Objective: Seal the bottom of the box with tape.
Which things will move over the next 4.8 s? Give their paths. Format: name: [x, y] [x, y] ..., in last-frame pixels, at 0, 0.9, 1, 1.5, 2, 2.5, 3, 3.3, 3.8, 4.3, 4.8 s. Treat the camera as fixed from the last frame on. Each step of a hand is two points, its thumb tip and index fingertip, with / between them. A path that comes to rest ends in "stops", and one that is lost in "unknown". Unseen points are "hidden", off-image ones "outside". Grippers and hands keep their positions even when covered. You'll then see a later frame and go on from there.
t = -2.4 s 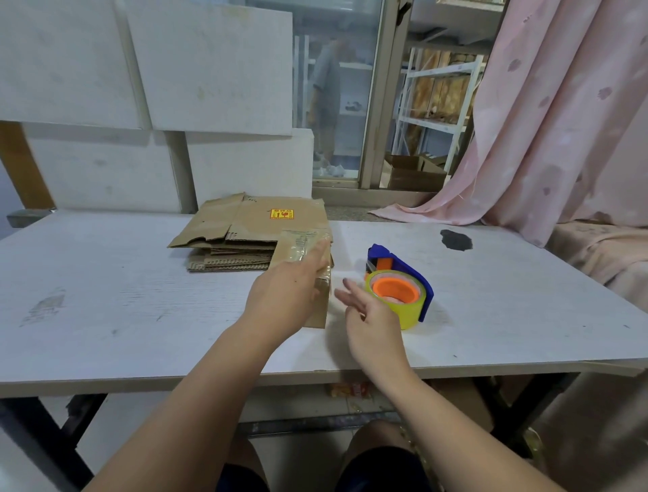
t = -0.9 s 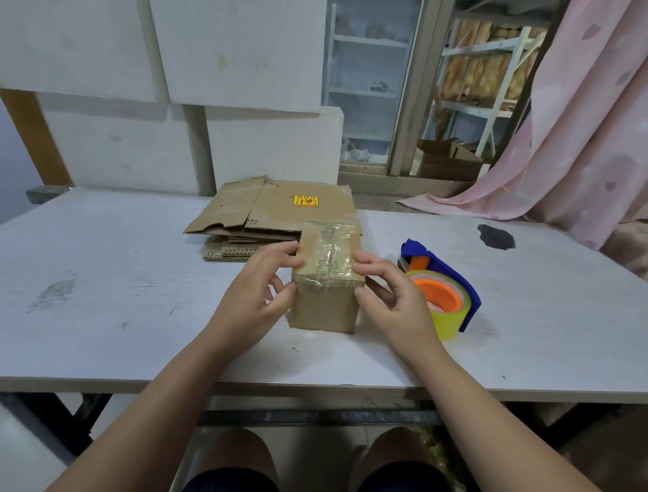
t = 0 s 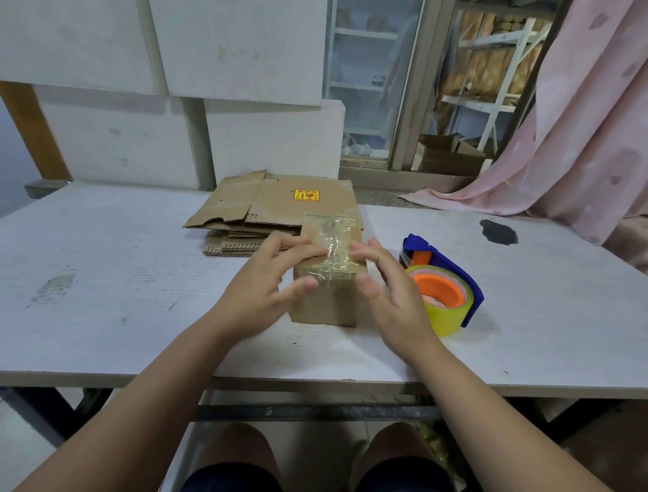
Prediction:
small brown cardboard box: [328, 272] [328, 272] [328, 271] [326, 271] [327, 272] [326, 271] [328, 273] [328, 277] [318, 264] [312, 279] [314, 277]
left hand: [321, 271]/[329, 249] [328, 276]/[334, 253] [333, 278]/[333, 254] [333, 274]/[338, 250] [300, 274]/[320, 247] [312, 274]/[320, 246] [310, 273]/[323, 253] [299, 273]/[314, 257] [267, 220]/[242, 196] [280, 248]/[259, 220] [291, 258]/[290, 262]
right hand: [354, 270]/[344, 254] [348, 277]/[337, 250] [347, 276]/[336, 251] [346, 275]/[337, 252] [353, 274]/[340, 256] [350, 274]/[339, 257] [356, 249]/[340, 250] [339, 251]/[337, 238] [318, 328]/[305, 247] [357, 259]/[366, 236] [357, 273]/[355, 249]

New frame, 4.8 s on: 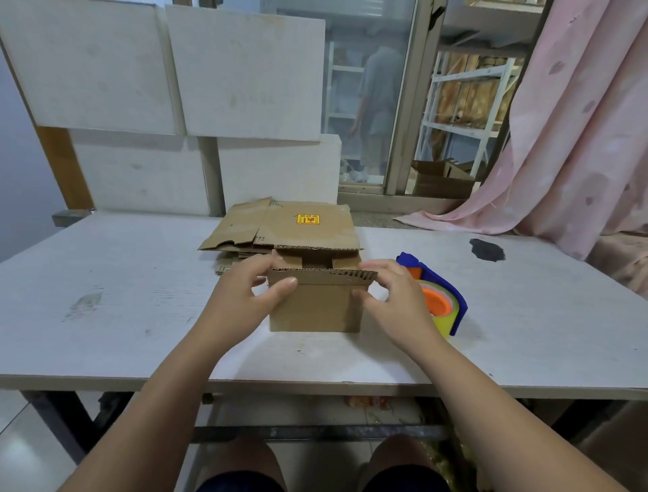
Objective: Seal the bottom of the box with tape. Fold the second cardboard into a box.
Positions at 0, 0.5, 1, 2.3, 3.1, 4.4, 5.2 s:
small brown cardboard box: [316, 290] [318, 286] [318, 282] [417, 174] [406, 175] [381, 141] [381, 141]
larger cardboard box with yellow fragile sticker: [288, 225] [288, 225] [288, 225] [288, 225] [288, 225] [288, 195] [296, 245]
left hand: [296, 273]/[295, 277] [309, 297]/[318, 271] [300, 287]/[278, 252] [379, 200]/[387, 203] [375, 197]/[358, 186] [225, 181]/[221, 201] [237, 278]/[244, 224]
right hand: [354, 286]/[351, 266] [346, 297]/[329, 272] [342, 287]/[362, 249] [424, 214]/[428, 200] [425, 201]/[436, 193] [340, 210]/[347, 204] [378, 169]/[370, 167]

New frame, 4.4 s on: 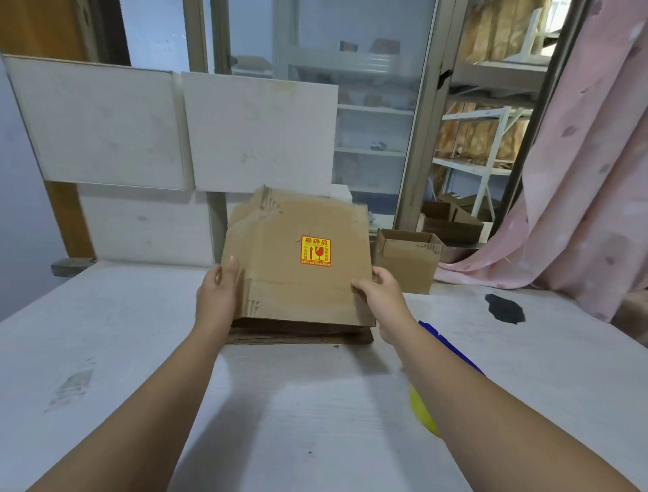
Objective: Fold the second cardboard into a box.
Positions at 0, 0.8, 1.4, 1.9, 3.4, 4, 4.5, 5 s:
larger cardboard box with yellow fragile sticker: [299, 262] [313, 341] [323, 346] [319, 344] [314, 345] [308, 326] [290, 282] [276, 284]
left hand: [234, 251]/[228, 264] [246, 388]/[253, 305] [237, 257]/[267, 266] [281, 275]/[271, 284] [252, 272]/[250, 240] [231, 267]/[249, 261] [199, 250]/[215, 247] [204, 304]/[195, 305]
right hand: [353, 277]/[360, 268] [406, 268]/[390, 244] [417, 234]/[385, 273] [388, 258]/[360, 238] [387, 247]/[367, 253] [377, 279]/[370, 282] [351, 303]/[345, 298] [328, 316]/[361, 267]

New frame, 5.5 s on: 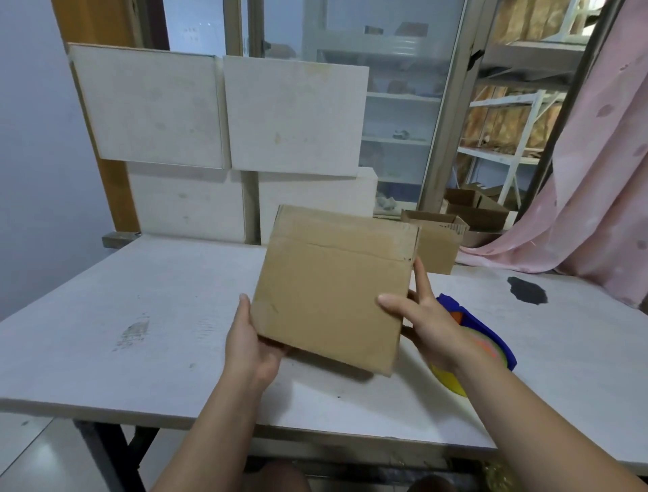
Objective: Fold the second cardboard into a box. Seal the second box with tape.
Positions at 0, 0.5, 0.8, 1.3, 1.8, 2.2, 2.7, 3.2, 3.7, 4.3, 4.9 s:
larger cardboard box with yellow fragile sticker: [336, 290] [350, 310] [350, 309] [351, 311] [352, 312] [349, 312] [351, 314] [352, 315] [352, 319] stops
blue and orange tape dispenser with yellowish roll: [472, 347] [472, 347] [472, 347] [472, 347] [472, 347] [472, 347] [472, 347] [472, 347] [472, 347] [479, 342] [514, 275]
left hand: [254, 295]/[278, 294] [261, 276]/[286, 270] [310, 251]/[308, 242] [307, 289]/[322, 271] [298, 263]/[314, 254] [304, 269]/[289, 240] [302, 276]/[289, 241] [297, 277]/[316, 243] [376, 277]/[358, 296] [377, 282]/[361, 297] [371, 279]/[356, 295]
right hand: [372, 299]/[405, 249] [400, 346]/[392, 287] [398, 343]/[393, 282] [445, 260]/[400, 243] [429, 273]/[403, 285] [416, 269]/[405, 261] [382, 269]/[390, 210] [365, 263]/[373, 281] [449, 275]/[429, 259] [478, 347]/[475, 348] [466, 271]/[462, 256]

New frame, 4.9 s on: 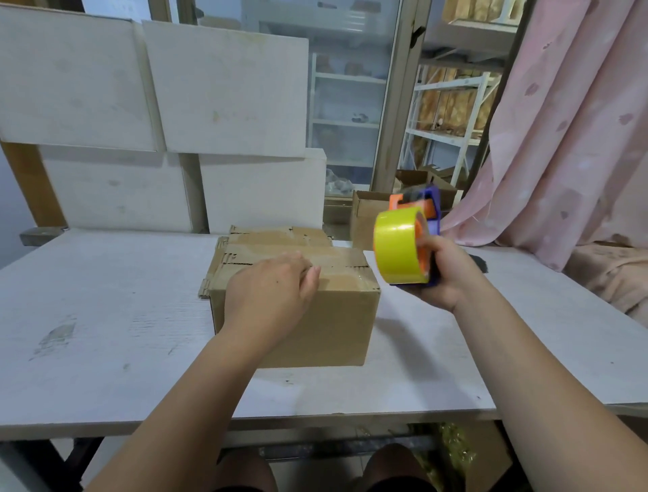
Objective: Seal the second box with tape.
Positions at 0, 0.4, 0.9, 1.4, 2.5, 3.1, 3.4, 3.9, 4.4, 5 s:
blue and orange tape dispenser with yellowish roll: [408, 238] [327, 197] [290, 199] [282, 203] [164, 203] [151, 218] [168, 222] [169, 226] [179, 222] [204, 220]
left hand: [311, 259]/[299, 277] [296, 232]/[301, 237] [304, 189]/[290, 188] [261, 205]/[266, 201] [209, 248]/[223, 264] [216, 259]/[214, 288] [217, 255]/[208, 253] [227, 255]/[227, 241] [266, 252]/[233, 215] [258, 259]/[257, 238]
right hand: [406, 246]/[401, 232] [345, 213]/[355, 188] [319, 224]/[330, 177] [312, 227]/[326, 176] [269, 205]/[272, 156] [258, 214]/[253, 161] [258, 213]/[253, 162] [258, 212]/[253, 162] [261, 207]/[261, 159] [270, 206]/[258, 161]

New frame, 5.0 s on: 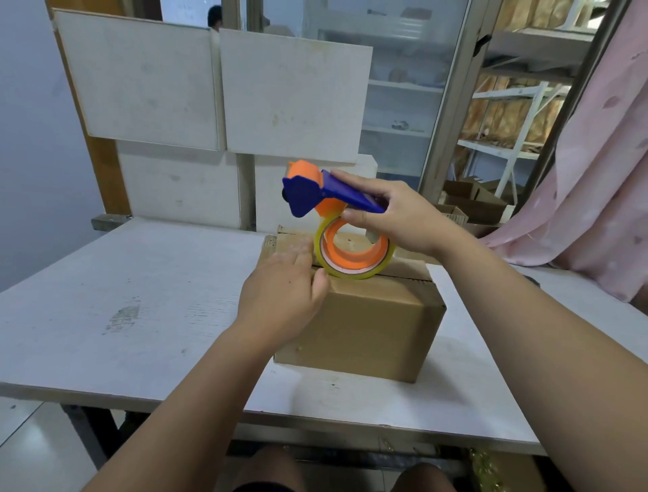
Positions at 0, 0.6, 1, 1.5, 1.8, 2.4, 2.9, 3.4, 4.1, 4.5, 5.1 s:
larger cardboard box with yellow fragile sticker: [352, 309] [355, 306] [358, 305] [358, 305] [358, 305] [360, 303] stops
blue and orange tape dispenser with yellowish roll: [346, 224] [370, 221] [389, 228] [404, 234] [410, 228] [423, 233] [439, 233] [449, 240] [467, 245] [477, 239] [486, 250]
left hand: [316, 261]/[314, 240] [314, 265]/[312, 235] [319, 265]/[317, 234] [319, 264]/[317, 236] [319, 263]/[317, 235] [321, 264]/[319, 235] [325, 264]/[322, 236] [331, 263]/[328, 239] [329, 263]/[330, 241] stops
right hand: [337, 210]/[329, 165] [371, 212]/[378, 165] [386, 221]/[385, 173] [394, 220]/[384, 175] [414, 220]/[416, 173] [415, 222]/[414, 178] [441, 228]/[438, 181] [439, 227]/[435, 182] [460, 230]/[454, 187] [480, 231]/[480, 186] [471, 237]/[464, 196]

